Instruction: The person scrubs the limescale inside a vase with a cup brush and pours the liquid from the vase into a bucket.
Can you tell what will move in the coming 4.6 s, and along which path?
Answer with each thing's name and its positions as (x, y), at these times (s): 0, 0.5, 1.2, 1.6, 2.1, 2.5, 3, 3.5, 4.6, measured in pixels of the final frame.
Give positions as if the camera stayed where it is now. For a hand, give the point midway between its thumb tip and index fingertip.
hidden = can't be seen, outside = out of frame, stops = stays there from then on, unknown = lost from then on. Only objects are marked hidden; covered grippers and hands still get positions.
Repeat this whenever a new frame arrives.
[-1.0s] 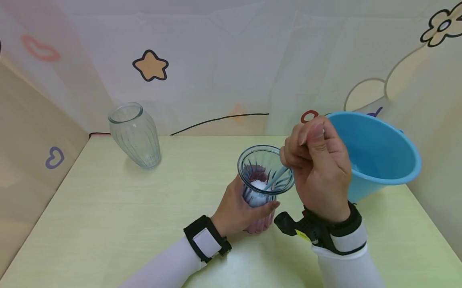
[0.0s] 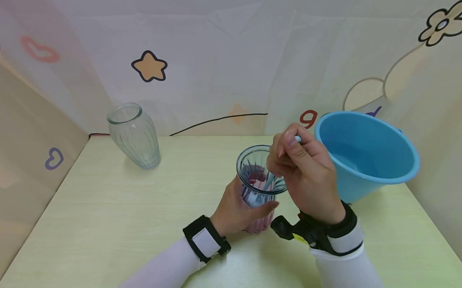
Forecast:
light blue cup brush with white sponge head: (270, 181) (277, 175) (277, 175) (276, 176) (267, 182) (267, 183) (277, 175) (280, 175) (264, 183)
right hand: (283, 144) (311, 135) (314, 137) (307, 142) (283, 153) (279, 154) (312, 140) (318, 156) (273, 170)

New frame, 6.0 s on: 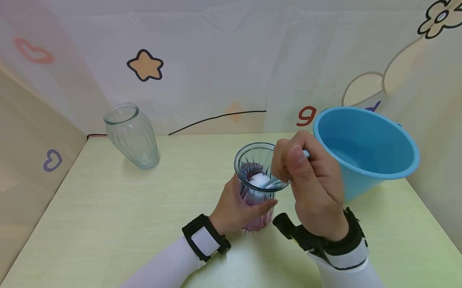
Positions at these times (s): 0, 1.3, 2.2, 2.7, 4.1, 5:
right hand: (289, 159) (269, 158) (292, 137) (278, 143) (288, 144) (305, 142)

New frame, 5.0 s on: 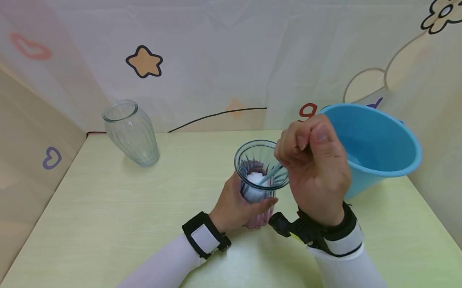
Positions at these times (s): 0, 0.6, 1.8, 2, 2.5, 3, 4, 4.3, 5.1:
light blue cup brush with white sponge head: (274, 172) (264, 177) (276, 172) (278, 172) (274, 172) (267, 173) (281, 172) (280, 172) (268, 176)
right hand: (307, 139) (278, 145) (311, 145) (322, 147) (305, 145) (286, 149) (330, 150) (327, 152) (279, 153)

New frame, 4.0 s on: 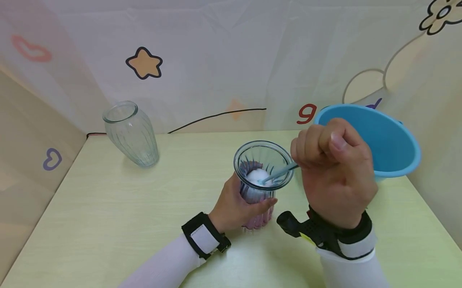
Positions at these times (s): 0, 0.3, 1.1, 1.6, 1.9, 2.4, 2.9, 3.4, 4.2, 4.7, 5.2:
light blue cup brush with white sponge head: (279, 173) (279, 173) (266, 176) (266, 177) (267, 176) (276, 177) (273, 178) (270, 179) (273, 177) (275, 176) (269, 177)
right hand: (329, 150) (325, 152) (278, 154) (275, 157) (283, 156) (302, 162) (291, 155) (275, 152) (288, 152) (296, 152) (277, 143)

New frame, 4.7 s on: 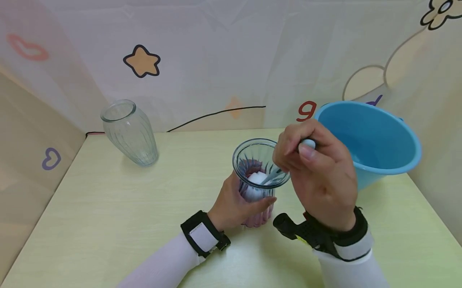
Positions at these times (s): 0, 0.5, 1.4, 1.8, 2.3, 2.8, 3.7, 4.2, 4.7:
light blue cup brush with white sponge head: (273, 174) (267, 176) (261, 181) (266, 178) (270, 173) (267, 175) (264, 181) (267, 176) (274, 172)
right hand: (294, 150) (275, 142) (257, 162) (269, 151) (294, 139) (282, 146) (261, 157) (278, 145) (312, 138)

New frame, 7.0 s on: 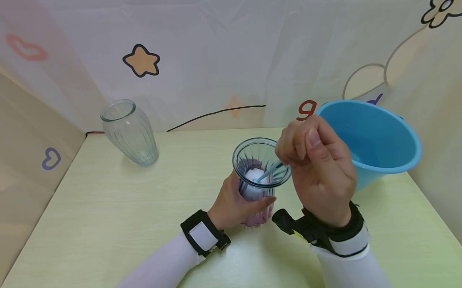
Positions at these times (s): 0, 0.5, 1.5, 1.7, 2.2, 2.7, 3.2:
right hand: (304, 146) (280, 155) (281, 159) (291, 158) (302, 160) (303, 154) (303, 134)

